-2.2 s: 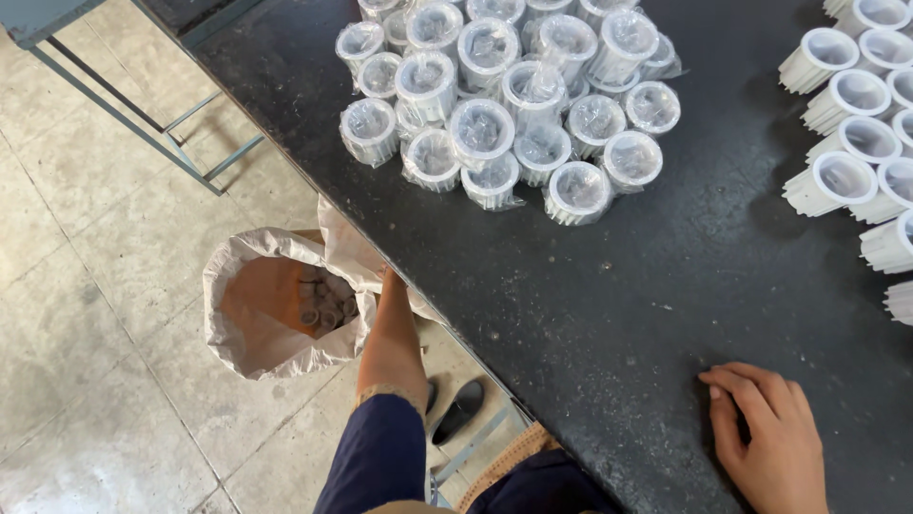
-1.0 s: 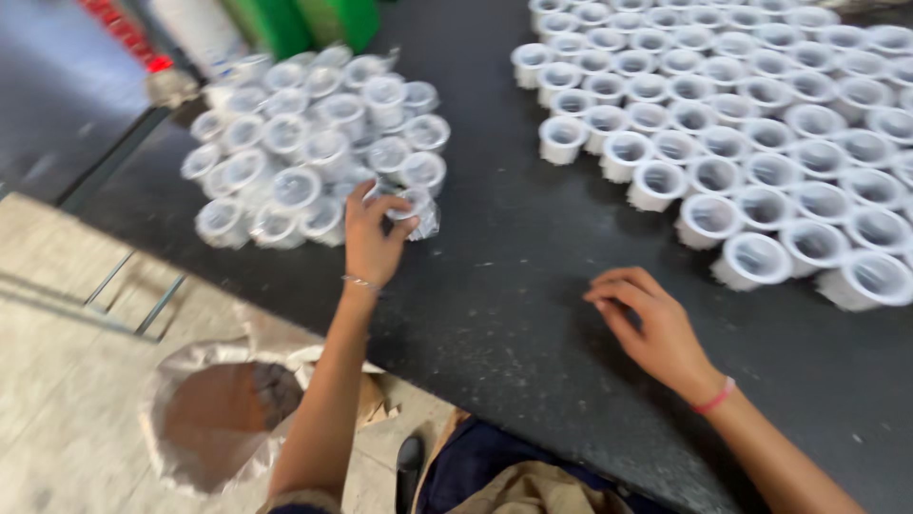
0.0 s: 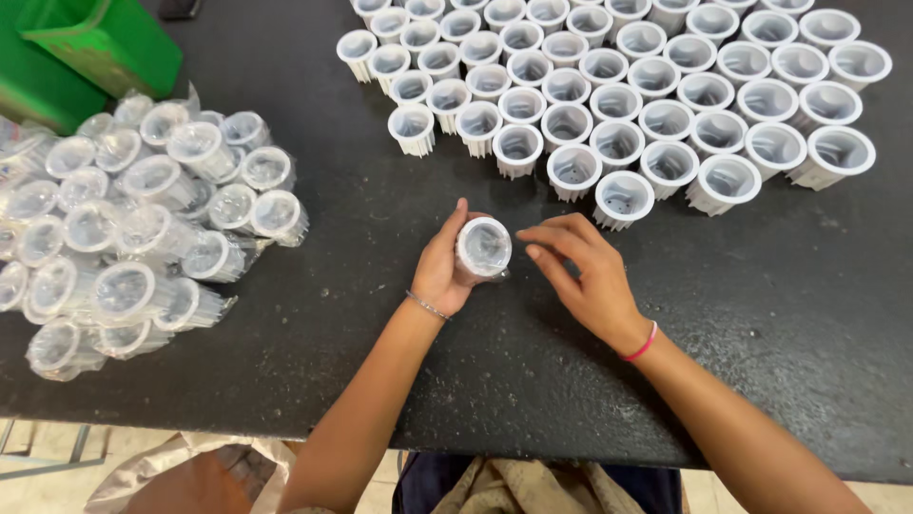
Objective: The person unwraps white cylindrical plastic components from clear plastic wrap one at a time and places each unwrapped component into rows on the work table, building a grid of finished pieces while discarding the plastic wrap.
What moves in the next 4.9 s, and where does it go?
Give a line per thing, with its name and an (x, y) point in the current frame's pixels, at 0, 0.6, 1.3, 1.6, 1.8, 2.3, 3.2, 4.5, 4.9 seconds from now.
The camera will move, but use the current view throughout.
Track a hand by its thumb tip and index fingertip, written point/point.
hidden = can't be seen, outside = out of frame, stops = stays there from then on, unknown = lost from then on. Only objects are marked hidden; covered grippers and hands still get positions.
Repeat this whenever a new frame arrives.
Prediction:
white plastic cylinder: (484, 248) (516, 269) (457, 227) (459, 227) (478, 226) (487, 217) (472, 223) (501, 245) (536, 240)
clear plastic wrap: (485, 250) (514, 270) (493, 231) (498, 226) (516, 223) (514, 218) (501, 223) (535, 249) (470, 216)
left hand: (459, 203)/(487, 219) (505, 220)/(527, 235) (418, 189)/(456, 201) (424, 193)/(465, 202) (438, 188)/(486, 199) (475, 225)/(478, 189) (446, 196)/(464, 198) (477, 221)/(489, 214) (417, 198)/(423, 193)
right hand: (532, 254)/(526, 235) (527, 274)/(526, 254) (560, 242)/(567, 235) (557, 228)/(567, 216) (540, 243)/(564, 198) (548, 233)/(567, 214) (537, 262)/(532, 209) (519, 273)/(527, 249) (563, 228)/(553, 232)

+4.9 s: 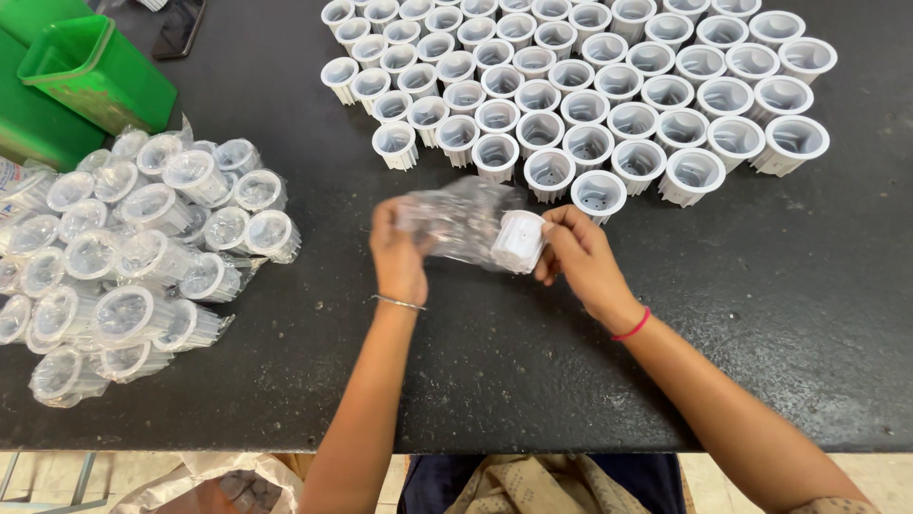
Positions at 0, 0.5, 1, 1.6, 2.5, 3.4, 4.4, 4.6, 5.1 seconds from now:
white plastic cylinder: (519, 240) (514, 234) (493, 237) (422, 192) (426, 163) stops
clear plastic wrap: (456, 223) (423, 275) (451, 318) (427, 276) (224, 357) hidden hidden hidden hidden
white plastic cylinder: (128, 316) (128, 316) (128, 316) (128, 316) (128, 316) (128, 316) (128, 316) (144, 303) (420, 240)
clear plastic wrap: (128, 316) (128, 316) (128, 316) (128, 316) (128, 316) (128, 316) (128, 316) (144, 303) (423, 246)
left hand: (406, 209)/(411, 205) (407, 205)/(387, 218) (498, 262)/(486, 209) (437, 210)/(405, 184) (138, 344)/(134, 330) (208, 455)/(193, 443) (171, 301)/(70, 308) (198, 280)/(82, 285) (432, 244)/(393, 194)
right hand: (546, 228)/(538, 233) (544, 224)/(535, 228) (523, 272)/(500, 253) (517, 265)/(510, 252) (519, 268)/(511, 257) (533, 253)/(530, 251) (520, 276)/(512, 268) (523, 270)/(515, 263) (509, 276)/(499, 266)

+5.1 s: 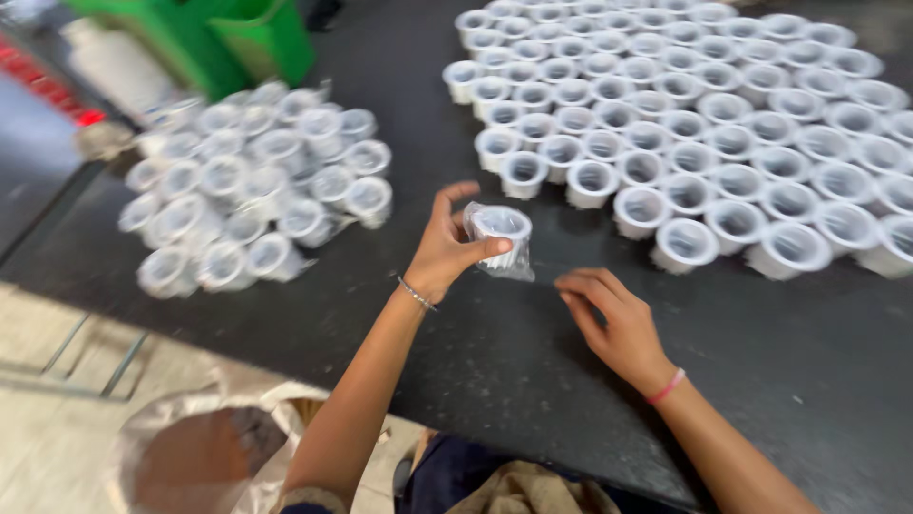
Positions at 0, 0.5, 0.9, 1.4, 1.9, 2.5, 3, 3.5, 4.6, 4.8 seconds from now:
white plastic cylinder: (499, 237) (538, 278) (548, 286) (499, 255) (524, 272) (516, 274) (513, 265) (501, 254) (539, 278) (537, 276)
clear plastic wrap: (501, 243) (539, 274) (547, 283) (539, 254) (541, 265) (554, 273) (552, 254) (538, 255) (571, 286) (564, 285)
left hand: (504, 245)/(478, 191) (518, 242)/(546, 256) (527, 249)/(547, 265) (477, 220)/(509, 228) (493, 229)/(518, 246) (493, 226)/(512, 250) (481, 223)/(511, 241) (465, 215)/(496, 227) (518, 254)/(522, 256) (510, 252)/(514, 255)
right hand: (568, 296)/(562, 283) (572, 289)/(571, 271) (551, 307)/(551, 295) (594, 270)/(590, 270) (575, 289)/(575, 274) (597, 267)/(603, 258) (562, 291)/(576, 265) (565, 301)/(555, 287) (557, 308)/(559, 274) (551, 314)/(557, 293)

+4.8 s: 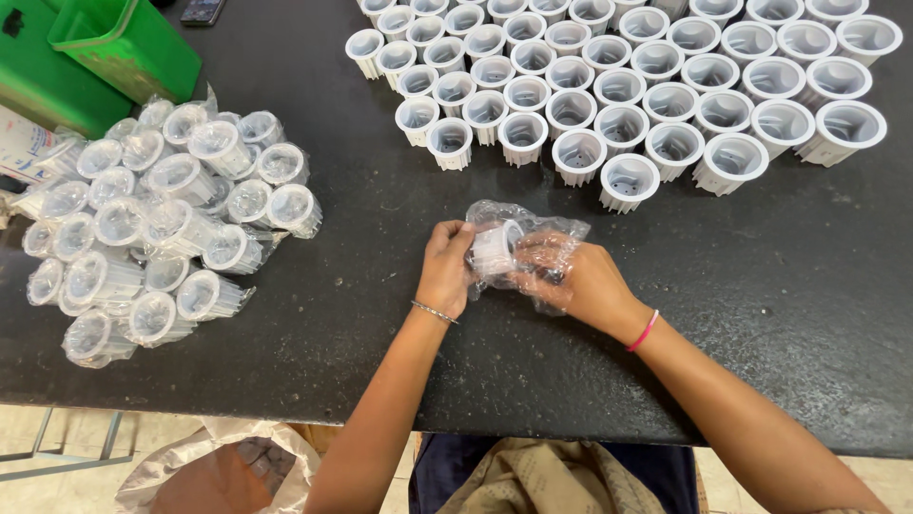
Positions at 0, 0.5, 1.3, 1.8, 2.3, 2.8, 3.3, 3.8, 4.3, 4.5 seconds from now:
white plastic cylinder: (495, 248) (523, 221) (488, 167) stops
clear plastic wrap: (524, 251) (406, 221) (402, 231) (424, 249) (283, 252) (354, 234) (466, 222) (464, 239) (479, 285) (479, 274)
white plastic cylinder: (175, 226) (175, 226) (175, 226) (175, 226) (190, 224) (290, 174) (501, 224) (523, 221) (494, 228) (477, 213)
clear plastic wrap: (175, 226) (175, 226) (175, 226) (175, 226) (190, 224) (292, 173) (516, 227) (519, 221) (508, 230) (500, 216)
left hand: (466, 227)/(472, 228) (337, 197)/(347, 203) (341, 202)/(332, 206) (401, 192)/(371, 193) (232, 202)/(138, 228) (332, 180)/(262, 165) (490, 240)/(492, 196) (511, 257)/(464, 171) (466, 205)/(482, 208) (441, 195)/(458, 199)
right hand: (519, 282)/(520, 259) (536, 252)/(536, 229) (507, 265)/(507, 211) (531, 255)/(533, 245) (542, 250)/(538, 241) (531, 254)/(527, 244) (551, 224)/(550, 214) (552, 230)/(562, 225) (538, 240)/(548, 228) (540, 236)/(555, 224)

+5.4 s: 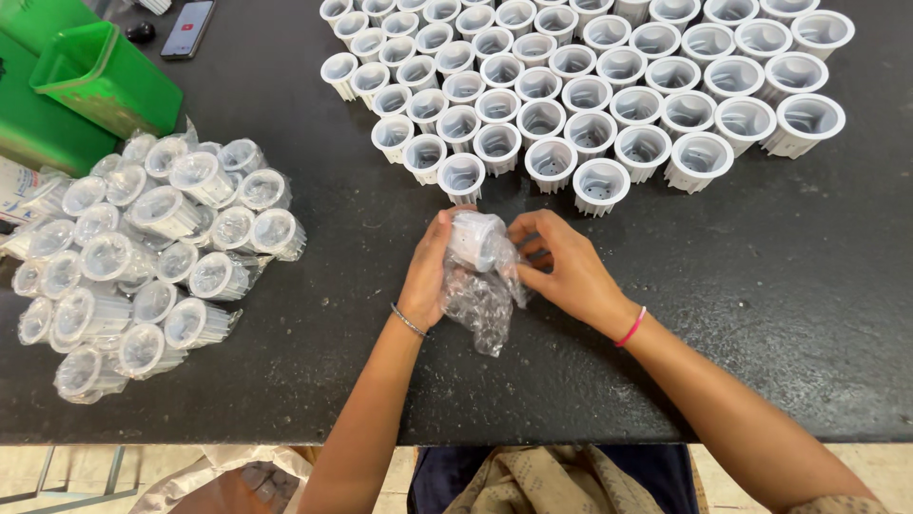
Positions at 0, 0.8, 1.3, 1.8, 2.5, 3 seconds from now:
clear plastic wrap: (486, 248) (494, 246) (496, 229) (507, 247) (497, 227) (494, 229)
left hand: (443, 217)/(474, 212) (453, 227)/(465, 214) (434, 218)/(453, 207) (451, 226)/(471, 224) (455, 227)/(456, 210) (450, 221)/(452, 209)
right hand: (511, 271)/(514, 230) (522, 249)/(523, 238) (546, 212)/(542, 213) (551, 214)/(546, 204) (543, 221)/(544, 214) (545, 225)/(524, 217)

